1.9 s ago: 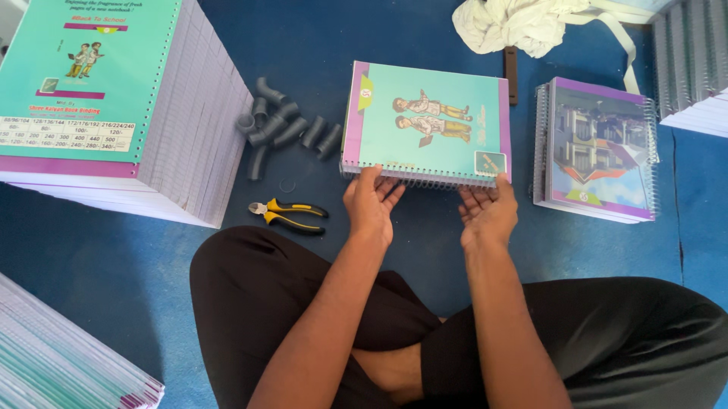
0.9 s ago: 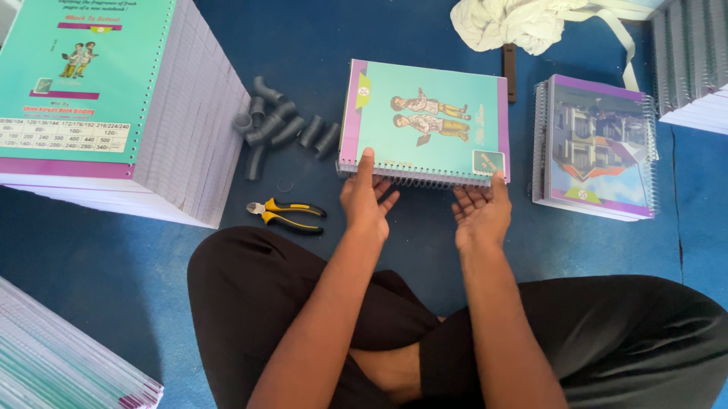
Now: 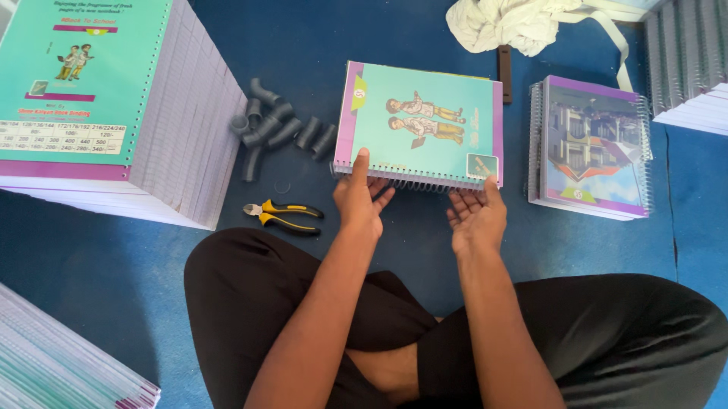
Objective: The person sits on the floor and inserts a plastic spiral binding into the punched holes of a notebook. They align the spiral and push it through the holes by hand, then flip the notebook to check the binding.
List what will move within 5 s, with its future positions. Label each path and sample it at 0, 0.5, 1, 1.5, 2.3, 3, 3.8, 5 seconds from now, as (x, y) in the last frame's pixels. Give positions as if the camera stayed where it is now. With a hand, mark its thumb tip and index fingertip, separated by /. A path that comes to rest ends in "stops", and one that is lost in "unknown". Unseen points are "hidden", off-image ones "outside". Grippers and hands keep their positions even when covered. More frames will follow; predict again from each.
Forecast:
teal and purple spiral notebook: (419, 123) (421, 124) (420, 124) (417, 129) (373, 130) (366, 55) (394, 77) (410, 127)
left hand: (364, 152)/(372, 164) (380, 168)/(373, 164) (362, 159)/(359, 158) (327, 134)/(329, 138) (311, 130)/(311, 120) (283, 89)/(270, 58) (315, 96)/(305, 67) (349, 126)/(331, 120)
right hand: (495, 178)/(469, 183) (467, 180)/(466, 178) (498, 177)/(487, 180) (501, 164)/(499, 168) (438, 146)/(434, 141) (439, 99)/(458, 52) (451, 108)/(460, 81) (473, 134)/(480, 125)

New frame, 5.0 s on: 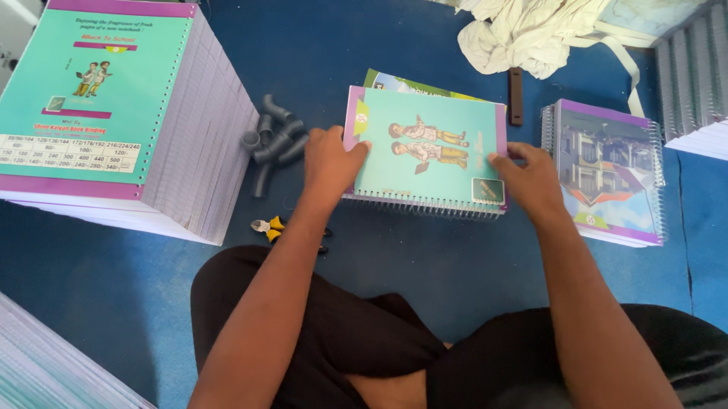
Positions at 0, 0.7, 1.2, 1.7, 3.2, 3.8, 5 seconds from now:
left hand: (364, 147)/(346, 140) (348, 204)/(346, 207) (375, 193)/(371, 190) (360, 175)/(364, 175) (368, 190)/(369, 185) (376, 177)/(374, 192) (382, 192)/(378, 183)
right hand: (492, 158)/(499, 149) (496, 210)/(478, 207) (503, 208)/(482, 209) (501, 197)/(475, 215) (483, 200)/(475, 207) (462, 208)/(464, 203) (470, 190)/(460, 207)

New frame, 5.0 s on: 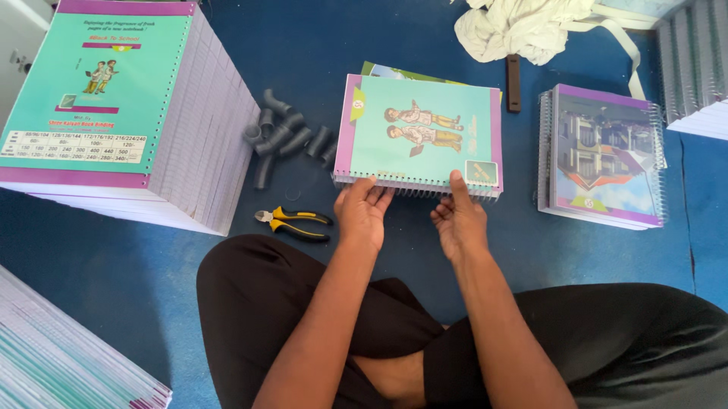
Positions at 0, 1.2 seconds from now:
right hand: (455, 172)/(448, 190) (493, 186)/(473, 181)

